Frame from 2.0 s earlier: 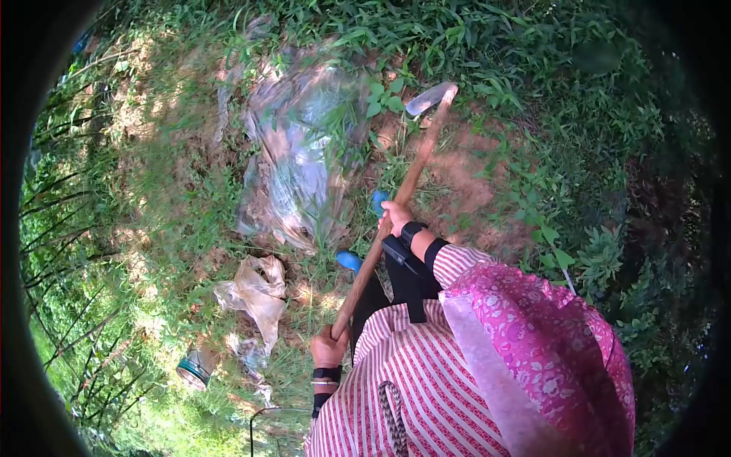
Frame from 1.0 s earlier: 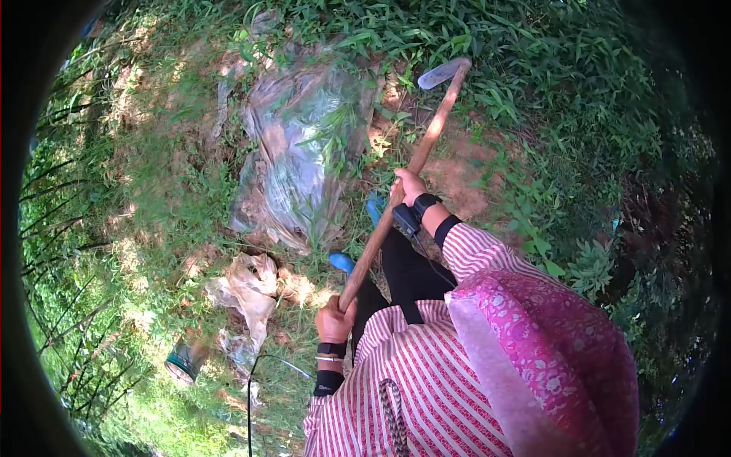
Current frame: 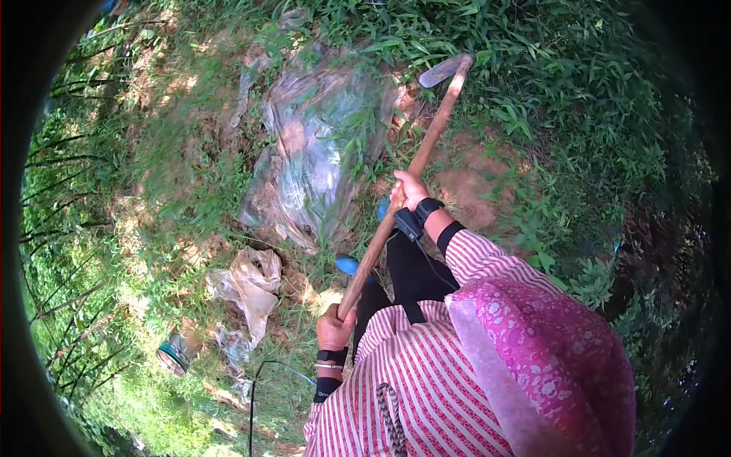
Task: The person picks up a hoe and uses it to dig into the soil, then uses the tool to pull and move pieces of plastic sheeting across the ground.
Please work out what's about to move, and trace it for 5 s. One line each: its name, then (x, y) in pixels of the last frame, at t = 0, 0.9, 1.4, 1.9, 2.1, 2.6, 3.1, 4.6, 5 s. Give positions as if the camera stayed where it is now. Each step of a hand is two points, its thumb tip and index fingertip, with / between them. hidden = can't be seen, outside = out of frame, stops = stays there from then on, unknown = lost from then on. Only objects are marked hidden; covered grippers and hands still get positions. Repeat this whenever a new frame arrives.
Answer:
wooden-handled hoe: (411, 177) (410, 196) (384, 259) (409, 224) (395, 220) (293, 264) (349, 180) (368, 263) (376, 175)
large translucent plastic sheet: (316, 146) (316, 146) (316, 146) (316, 146) (316, 146) (278, 157) (276, 150) stops
left hand: (354, 310)/(343, 314) (353, 326)/(343, 330) (345, 382)/(335, 387) (343, 335)/(330, 339) (343, 332)/(330, 338) (340, 396)/(334, 404) (336, 323)/(328, 329) (342, 381)/(336, 384) (342, 303)/(332, 309)
right hand: (395, 172)/(399, 180) (391, 195)/(395, 201) (366, 268)/(368, 274) (394, 214)/(397, 221) (385, 203)/(388, 209) (284, 288)/(290, 291) (335, 174)/(340, 179) (353, 275)/(356, 278) (368, 161)/(374, 169)

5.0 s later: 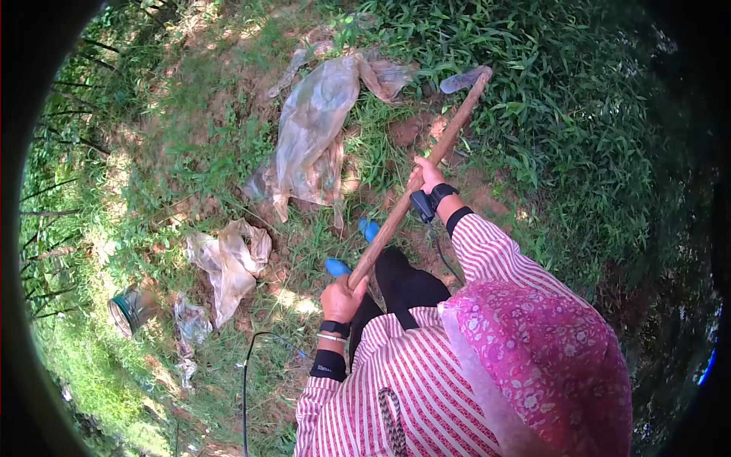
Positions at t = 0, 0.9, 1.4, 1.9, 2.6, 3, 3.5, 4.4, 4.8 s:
wooden-handled hoe: (427, 169) (407, 161) (380, 237) (391, 173) (346, 172) (367, 248) (395, 204) (336, 283) (261, 338)
large translucent plastic sheet: (316, 126) (316, 126) (316, 126) (316, 126) (305, 135) (305, 145) (305, 145) (305, 145) (231, 224)
left hand: (365, 282)/(349, 288) (362, 299)/(349, 303) (351, 371)/(342, 379) (351, 302)/(340, 309) (346, 326)/(338, 332) (353, 378)/(346, 383) (346, 335)/(336, 337) (316, 395)/(308, 401) (301, 446)/(296, 455)
right hand: (415, 159)/(418, 168) (387, 164)/(391, 169) (361, 248)/(365, 252) (380, 165)/(383, 171) (334, 174)/(339, 181) (359, 248)/(363, 252) (383, 195)/(387, 202) (337, 249)/(343, 256) (252, 313)/(260, 316)

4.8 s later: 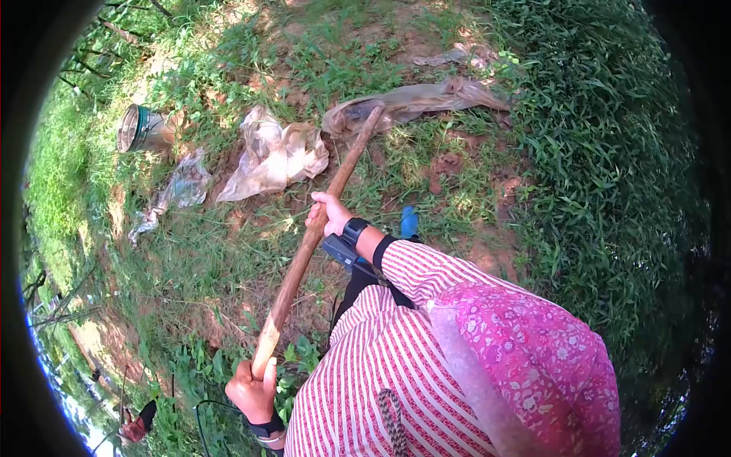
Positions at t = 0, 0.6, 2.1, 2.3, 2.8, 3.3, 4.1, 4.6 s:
wooden-handled hoe: (321, 217) (433, 207) (300, 261) (363, 244) (289, 260) (338, 219) (351, 233) (380, 204)
left hand: (272, 361)/(255, 369) (342, 299)/(329, 299) (210, 340)/(204, 339) (266, 306)/(260, 304) (190, 324)/(184, 325) (251, 310)/(246, 311) (258, 315)/(252, 316) (303, 298)/(293, 300)
right hand: (316, 194)/(321, 202) (436, 188)/(438, 196) (304, 245)/(306, 253) (378, 225)/(379, 233) (299, 244)/(300, 251) (346, 201)/(348, 208) (356, 217)/(357, 222) (382, 189)/(383, 196)

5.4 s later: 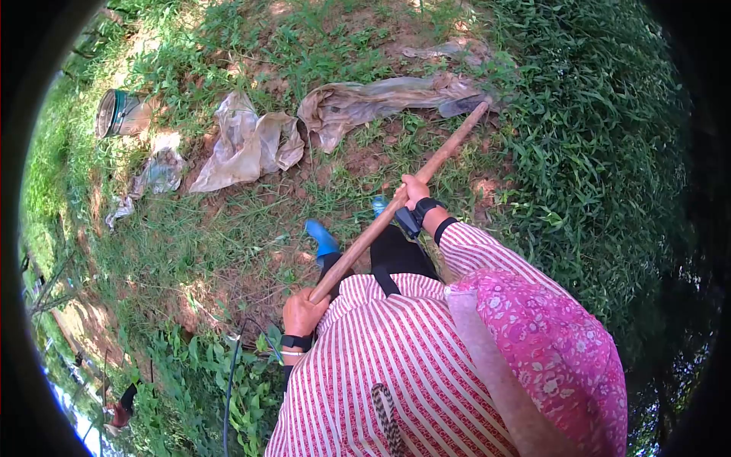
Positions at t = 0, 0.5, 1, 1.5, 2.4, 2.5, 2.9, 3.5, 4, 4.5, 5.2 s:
wooden-handled hoe: (407, 194) (379, 218) (364, 232) (397, 200) (410, 228) (453, 223) (452, 209) (502, 216) (470, 210) (466, 224) (494, 198)
left hand: (324, 301)/(313, 299) (284, 313)/(275, 314) (277, 325)/(268, 327) (306, 300)/(297, 300) (310, 293)/(298, 290) (355, 279)/(341, 274) (369, 268)/(353, 260) (395, 258)/(380, 251) (401, 281)/(381, 280) (400, 333)/(384, 336) (449, 295)/(434, 297)
right hand: (400, 179)/(401, 185) (375, 202)/(376, 207) (358, 218)/(359, 224) (392, 183)/(393, 189) (410, 210)/(409, 215) (457, 202)/(454, 207) (444, 191)/(441, 196) (489, 201)/(486, 206) (431, 211)/(429, 218) (451, 211)/(453, 216) (480, 180)/(480, 187)

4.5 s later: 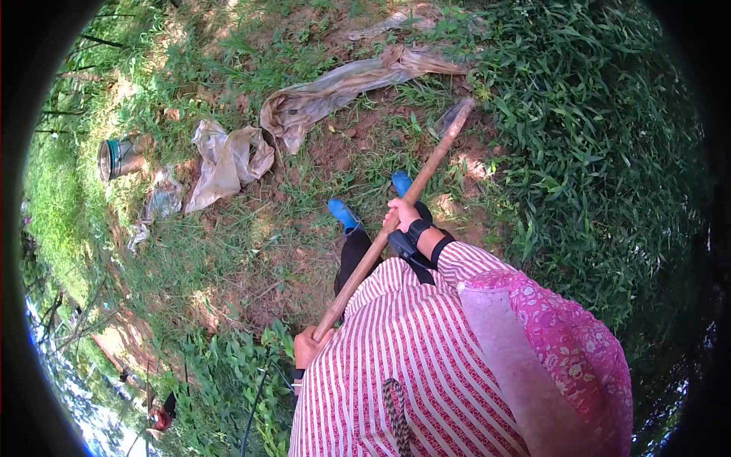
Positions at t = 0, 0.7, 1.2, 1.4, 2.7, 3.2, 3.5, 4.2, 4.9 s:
wooden-handled hoe: (402, 209) (428, 175) (448, 158) (444, 151) (390, 200) (410, 174) (403, 197) (449, 174) (505, 120)
left hand: (331, 329)/(321, 331) (363, 293)/(350, 295) (367, 275)/(356, 277) (374, 264)/(363, 265) (325, 327)/(316, 330) (353, 291)/(342, 292) (334, 320)/(322, 324) (373, 271)/(357, 270) (438, 196)/(419, 196)
right hand: (390, 197)/(393, 202) (422, 156)/(423, 164) (440, 142)/(443, 151) (440, 126)/(443, 136) (377, 193)/(378, 200) (405, 155)/(408, 162) (391, 188)/(394, 193) (440, 161)/(441, 167) (494, 107)/(493, 113)

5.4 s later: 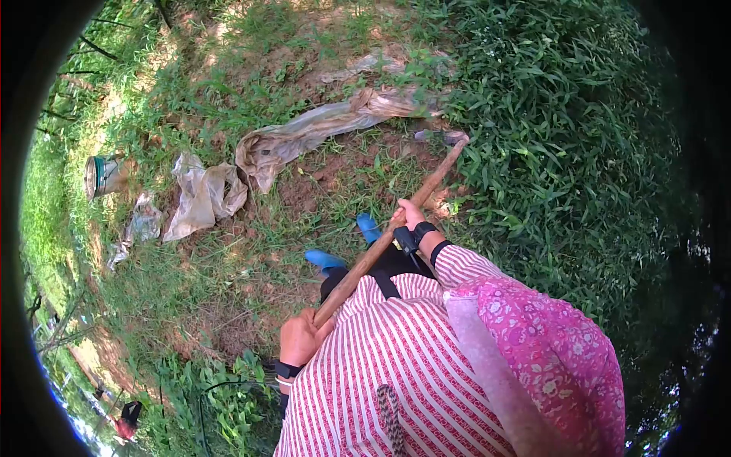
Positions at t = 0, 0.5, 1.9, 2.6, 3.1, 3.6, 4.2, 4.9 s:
wooden-handled hoe: (396, 223) (419, 207) (311, 264) (354, 241) (307, 270) (285, 261) (324, 258) (300, 298)
left hand: (328, 326)/(313, 325) (337, 297)/(327, 294) (241, 366)/(232, 362) (287, 326)/(276, 323) (249, 364)/(244, 363) (243, 353)/(235, 351) (267, 343)/(262, 342) (262, 392)/(253, 391)
right hand: (399, 200)/(400, 210) (426, 183)/(426, 191) (316, 241)/(317, 248) (374, 201)/(377, 208) (315, 242)/(318, 247) (300, 226)/(303, 231) (342, 225)/(344, 229) (308, 267)/(313, 271)

